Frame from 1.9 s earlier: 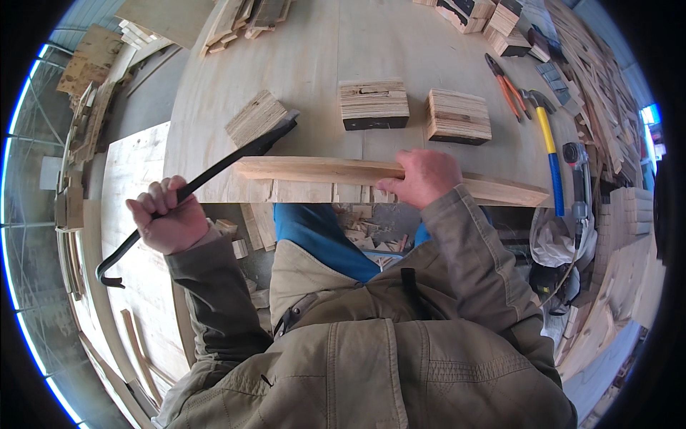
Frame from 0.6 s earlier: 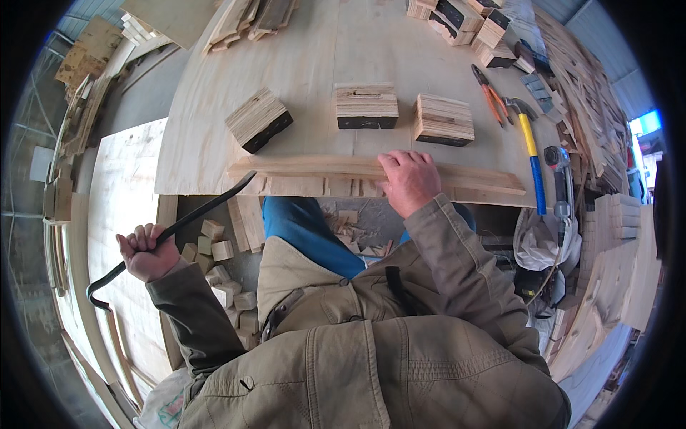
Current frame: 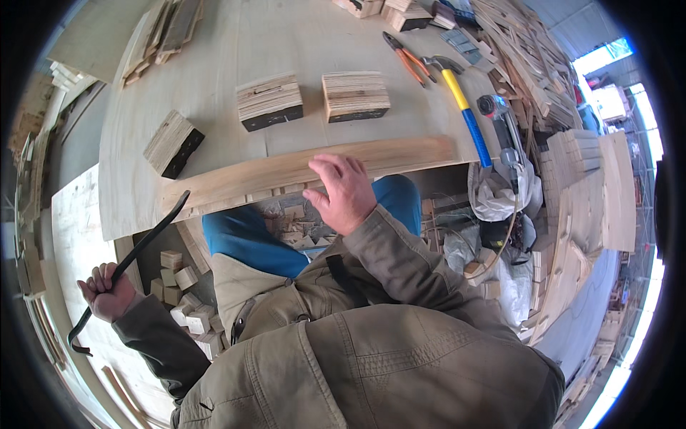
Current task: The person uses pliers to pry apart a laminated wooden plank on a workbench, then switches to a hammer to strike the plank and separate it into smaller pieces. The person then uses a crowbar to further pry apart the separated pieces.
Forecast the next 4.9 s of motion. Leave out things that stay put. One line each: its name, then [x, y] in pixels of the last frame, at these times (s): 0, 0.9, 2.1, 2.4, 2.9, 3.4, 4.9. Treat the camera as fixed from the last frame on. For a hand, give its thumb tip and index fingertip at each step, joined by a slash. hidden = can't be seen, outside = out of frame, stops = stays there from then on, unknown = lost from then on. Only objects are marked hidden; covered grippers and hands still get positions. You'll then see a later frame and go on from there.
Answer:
black metal crowbar: [121, 268] [97, 270] [282, 119] [369, 74] [383, 55] [388, 63] [397, 65]
left hand: [77, 278]/[94, 292] [80, 241]/[100, 263] [317, 154]/[315, 130] [281, 209]/[283, 199] [263, 234]/[262, 227] [274, 236]/[270, 228] [276, 234]/[272, 224]
right hand: [309, 194]/[312, 165] [324, 221]/[326, 205] [367, 217]/[379, 214] [422, 151]/[436, 156] [426, 97]/[438, 101] [437, 118]/[446, 118] [419, 60]/[420, 51]

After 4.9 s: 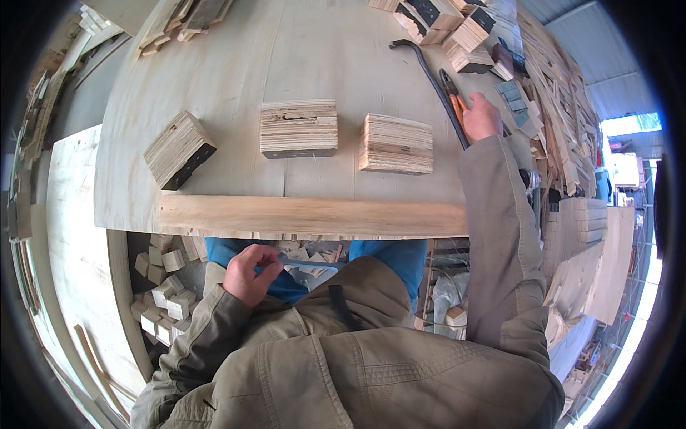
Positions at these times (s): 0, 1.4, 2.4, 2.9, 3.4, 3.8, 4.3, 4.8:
orange-handled pliers: [456, 99] [497, 160] [345, 301] [339, 263] [346, 255] [336, 261] stops
laminated wood block with black face: [299, 129] [299, 129] [299, 129] [299, 129] [295, 122] [272, 174] [279, 208] [287, 213]
left hand: [278, 268]/[274, 255] [305, 285]/[296, 257] [334, 320]/[346, 313] [276, 164]/[272, 91] [272, 150]/[273, 93] [264, 213]/[234, 155] [269, 241]/[245, 183] [273, 242]/[257, 190]
right hand: [467, 108]/[471, 97] [493, 180]/[501, 164] [324, 317]/[321, 303] [332, 292]/[326, 280] [338, 285]/[330, 271] [330, 294]/[321, 282] [326, 293]/[333, 285] [330, 290]/[339, 279]

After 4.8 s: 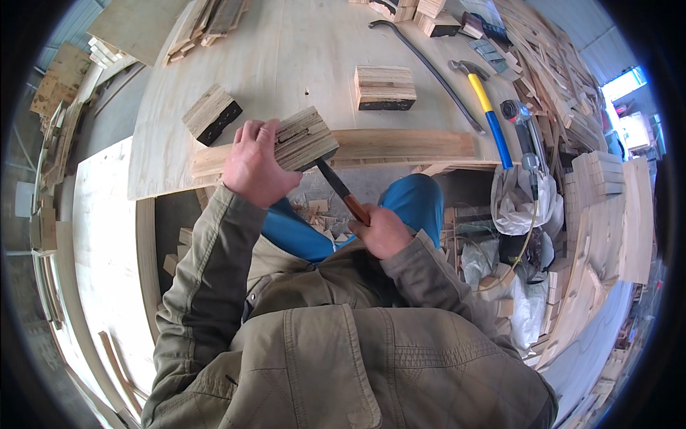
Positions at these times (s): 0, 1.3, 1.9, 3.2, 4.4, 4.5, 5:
left hand: [291, 171]/[276, 122] [294, 171]/[278, 124] [304, 165]/[288, 118] [304, 163]/[277, 120] [294, 160]/[276, 107] [294, 160]/[276, 108] [296, 166]/[280, 113]
right hand: [348, 225]/[357, 219] [344, 225]/[354, 223] [342, 226]/[353, 225] [338, 222]/[346, 210] [345, 229]/[354, 223] stops

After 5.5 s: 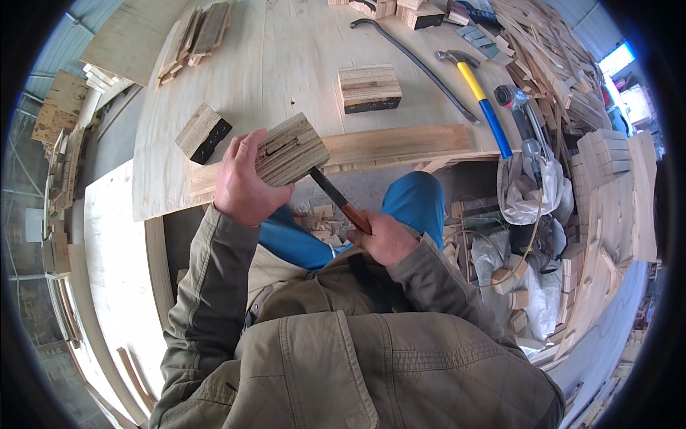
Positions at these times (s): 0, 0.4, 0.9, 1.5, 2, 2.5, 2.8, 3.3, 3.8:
orange-handled pliers: [345, 206] [344, 206] [348, 209] [352, 217] [363, 212] [360, 213] [355, 216] [375, 213] [376, 214]
laminated wood block with black face: [289, 151] [292, 151] [296, 151] [296, 164] [272, 155] [290, 168] stops
left hand: [284, 181]/[265, 131] [284, 180]/[266, 133] [290, 186]/[268, 134] [283, 197]/[270, 146] [254, 178]/[271, 149] [279, 188]/[274, 155] [276, 189]/[277, 159] [265, 181]/[285, 169] [270, 190]/[290, 175]
right hand: [346, 235]/[354, 227] [347, 235]/[352, 224] [347, 237]/[354, 229] [349, 242]/[353, 224] [356, 237]/[360, 220] [360, 238]/[363, 225] [359, 242]/[360, 224] [385, 233]/[388, 210] [382, 238]/[382, 218]

